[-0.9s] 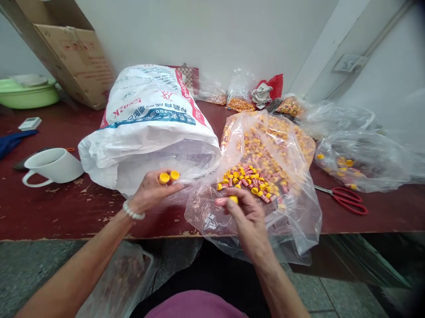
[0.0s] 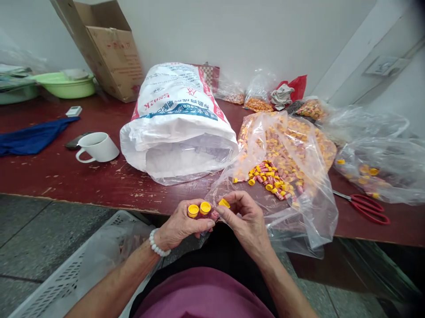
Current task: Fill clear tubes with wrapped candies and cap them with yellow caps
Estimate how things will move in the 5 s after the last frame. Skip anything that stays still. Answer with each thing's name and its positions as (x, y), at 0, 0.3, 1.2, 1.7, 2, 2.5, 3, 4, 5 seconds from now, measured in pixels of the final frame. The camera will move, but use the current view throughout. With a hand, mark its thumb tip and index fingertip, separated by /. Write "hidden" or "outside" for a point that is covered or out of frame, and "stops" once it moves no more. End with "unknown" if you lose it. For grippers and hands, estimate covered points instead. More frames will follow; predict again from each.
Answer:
clear candy tube with yellow cap: (193, 212) (194, 210) (90, 262) hidden hidden hidden hidden hidden hidden
clear candy tube with yellow cap: (205, 210) (205, 208) (99, 258) hidden hidden hidden hidden hidden hidden
clear candy tube with yellow cap: (222, 207) (212, 217) (107, 256) hidden hidden hidden hidden hidden hidden
clear candy tube with yellow cap: hidden hidden hidden hidden hidden hidden (220, 210) (225, 225) (207, 181)
left hand: (215, 223)/(215, 215) (215, 217)/(216, 215) (111, 250)/(106, 249) (136, 190)/(138, 186) (205, 158)/(210, 156) (207, 166)/(209, 161) (206, 198)/(200, 194) (227, 222)/(231, 228) (220, 186)/(219, 181)
right hand: (220, 205)/(226, 201) (202, 237)/(212, 207) unknown

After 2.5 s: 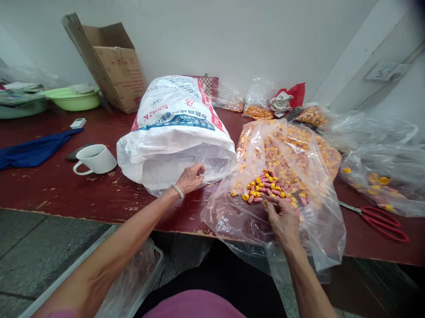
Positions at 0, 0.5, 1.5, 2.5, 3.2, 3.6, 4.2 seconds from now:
clear candy tube with yellow cap: hidden (213, 231) (219, 247) (202, 195) (220, 169) (199, 196) (202, 224)
wrapped candy with yellow cap: hidden hidden hidden (267, 220) (266, 209) (247, 207) (214, 229)
left hand: (204, 178)/(206, 173) (199, 217)/(194, 210) (221, 245)/(226, 251) (215, 201)/(215, 196) (216, 168)/(221, 169) (209, 200)/(212, 193) (219, 236)/(221, 238)
right hand: (266, 201)/(265, 199) (216, 231)/(218, 228) (227, 227)/(222, 223) (252, 215)/(254, 201) (265, 210)/(263, 207) (255, 209)/(254, 201) (203, 254)/(212, 225)

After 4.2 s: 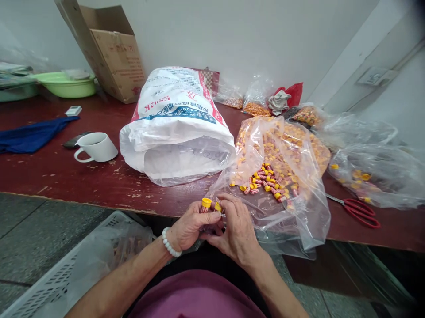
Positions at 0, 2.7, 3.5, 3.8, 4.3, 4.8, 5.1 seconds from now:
clear candy tube with yellow cap: hidden hidden hidden (268, 197) (224, 207) (219, 221) (219, 216)
left hand: (222, 215)/(223, 218) (103, 230)/(101, 229) (185, 153)/(188, 150) (182, 164)/(187, 157) (201, 194)/(200, 185) (220, 216)/(223, 224) (220, 208)/(226, 219)
right hand: (206, 233)/(216, 206) (266, 193)/(263, 186) (263, 197)/(264, 191) (268, 198)/(267, 195) (229, 213)/(231, 204) (206, 243)/(221, 208) (211, 228)/(218, 204)

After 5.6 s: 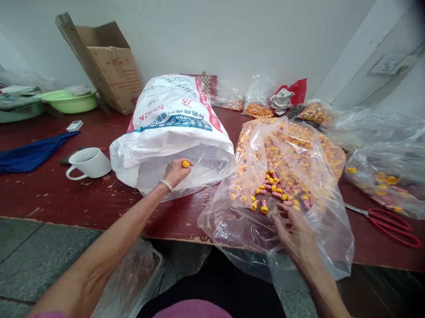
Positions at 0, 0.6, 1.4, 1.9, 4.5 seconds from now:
clear candy tube with yellow cap: (186, 164) (205, 163) (185, 171) (198, 160) hidden
left hand: (192, 171)/(194, 169) (198, 164)/(210, 160) (185, 180)/(189, 160) (201, 165)/(202, 160) (76, 260)/(72, 259)
right hand: (272, 216)/(274, 205) (270, 218)/(257, 201) (269, 222)/(258, 210) (268, 217)/(263, 208) (266, 211)/(267, 202)

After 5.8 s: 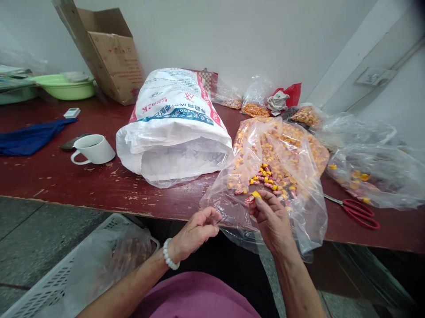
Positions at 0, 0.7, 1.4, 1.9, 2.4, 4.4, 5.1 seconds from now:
clear candy tube with yellow cap: (253, 198) (218, 216) (207, 155) (197, 162) (189, 206) hidden hidden
wrapped candy with yellow cap: hidden hidden hidden (256, 196) (225, 203) hidden hidden
left hand: (218, 231)/(221, 223) (220, 202)/(222, 221) (205, 155)/(209, 158) (210, 166)/(211, 162) (206, 207)/(204, 206) (165, 166)/(173, 161) (195, 163)/(198, 159)
right hand: (255, 196)/(253, 193) (226, 224)/(227, 205) (243, 193)/(240, 192) (257, 197)/(258, 193) (229, 205)/(232, 199) (256, 184)/(260, 179) (253, 194)/(253, 190)

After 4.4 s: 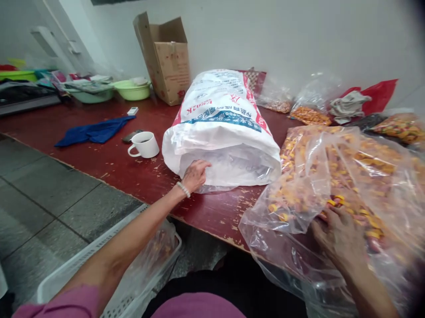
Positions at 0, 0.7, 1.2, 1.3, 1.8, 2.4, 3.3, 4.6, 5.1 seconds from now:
clear candy tube with yellow cap: hidden hidden hidden hidden (312, 235) (291, 273) (236, 182) (240, 252) (241, 258)
clear candy tube with yellow cap: hidden hidden hidden hidden hidden hidden (348, 251) (280, 257) (265, 268)
left hand: (203, 170)/(210, 167) (233, 171)/(235, 168) (218, 182)/(227, 176) (217, 181)/(227, 177) (242, 211)/(240, 200) (286, 274)/(291, 277) (232, 180)/(239, 180) (260, 249)/(264, 248) (267, 267)/(272, 265)
right hand: (314, 216)/(319, 210) (307, 228)/(305, 221) (306, 232)/(307, 231) (309, 236)/(305, 231) (312, 238)/(309, 228) (301, 290)/(293, 258) (339, 248)/(339, 238) (293, 261)/(291, 252) (243, 304)/(273, 247)

